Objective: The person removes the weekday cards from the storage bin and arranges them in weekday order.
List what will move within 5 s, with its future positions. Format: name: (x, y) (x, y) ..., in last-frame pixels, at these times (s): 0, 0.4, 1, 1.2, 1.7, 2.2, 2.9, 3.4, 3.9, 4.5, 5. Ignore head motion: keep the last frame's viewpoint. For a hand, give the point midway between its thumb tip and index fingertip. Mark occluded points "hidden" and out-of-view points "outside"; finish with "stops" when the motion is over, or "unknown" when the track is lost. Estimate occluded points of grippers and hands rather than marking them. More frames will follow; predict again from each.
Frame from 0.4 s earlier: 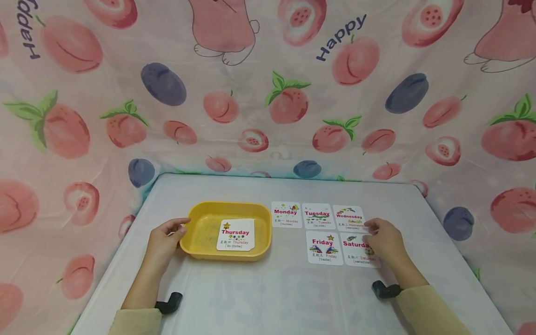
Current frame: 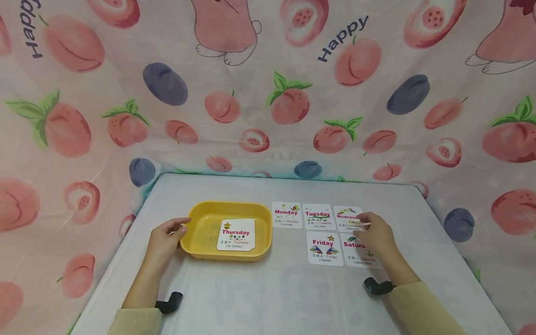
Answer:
right hand: (357, 224) (342, 218) (321, 218) (312, 217) (292, 210) (273, 209) (248, 215) (236, 222) (228, 226) (230, 229) (233, 230)

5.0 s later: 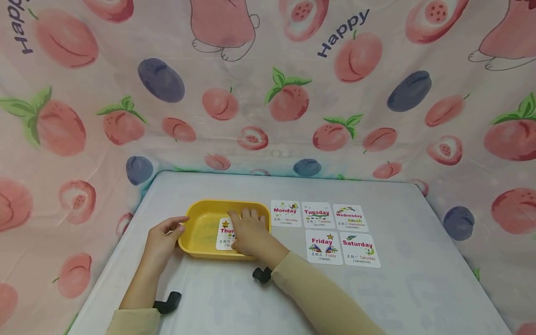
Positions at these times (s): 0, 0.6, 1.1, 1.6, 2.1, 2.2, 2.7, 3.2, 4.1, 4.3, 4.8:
white Thursday card: (235, 234) (234, 234) (234, 233) (233, 231) (234, 231) (234, 231) (235, 230) (236, 231) (237, 227) (238, 226) (250, 223)
right hand: (231, 229) (232, 229) (232, 229) (231, 229) (232, 227) (232, 226) (238, 223) (241, 222) (247, 213) (249, 212) (261, 208)

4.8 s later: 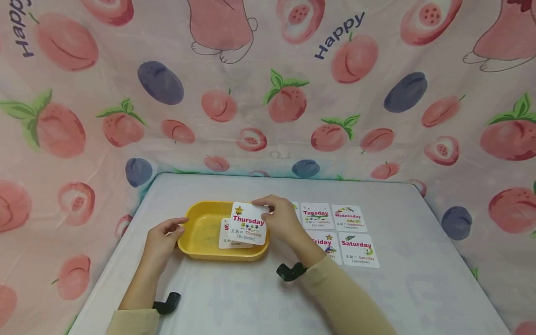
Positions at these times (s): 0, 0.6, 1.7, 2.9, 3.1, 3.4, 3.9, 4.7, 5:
white Thursday card: (249, 223) (265, 224) (291, 239) (286, 246) stops
right hand: (260, 209) (277, 209) (301, 224) (293, 232) (293, 231) (294, 232) (295, 228) (287, 217) (279, 214)

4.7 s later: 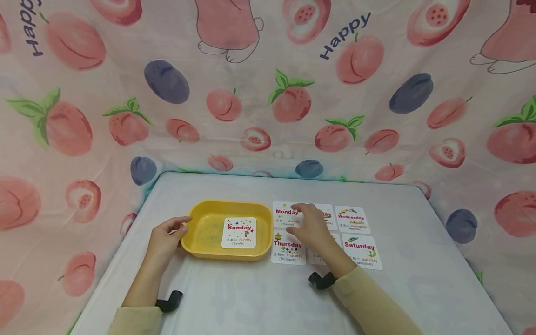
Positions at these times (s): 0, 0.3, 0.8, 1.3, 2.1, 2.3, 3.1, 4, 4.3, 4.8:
right hand: (290, 217) (282, 214) (268, 213) (252, 216) (237, 223) (235, 224) (240, 226) (236, 228) stops

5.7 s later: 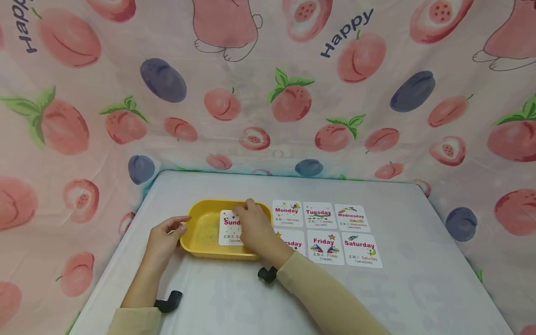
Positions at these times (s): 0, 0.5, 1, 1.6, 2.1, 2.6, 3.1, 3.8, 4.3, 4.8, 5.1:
white Sunday card: (236, 228) (234, 228) (234, 228) (240, 226) (251, 228) (264, 240) (279, 257) (289, 274) (288, 282) stops
right hand: (240, 220) (242, 220) (242, 216) (250, 213) (261, 216) (274, 227) (288, 242) (296, 261) (295, 268) (295, 272) (295, 272)

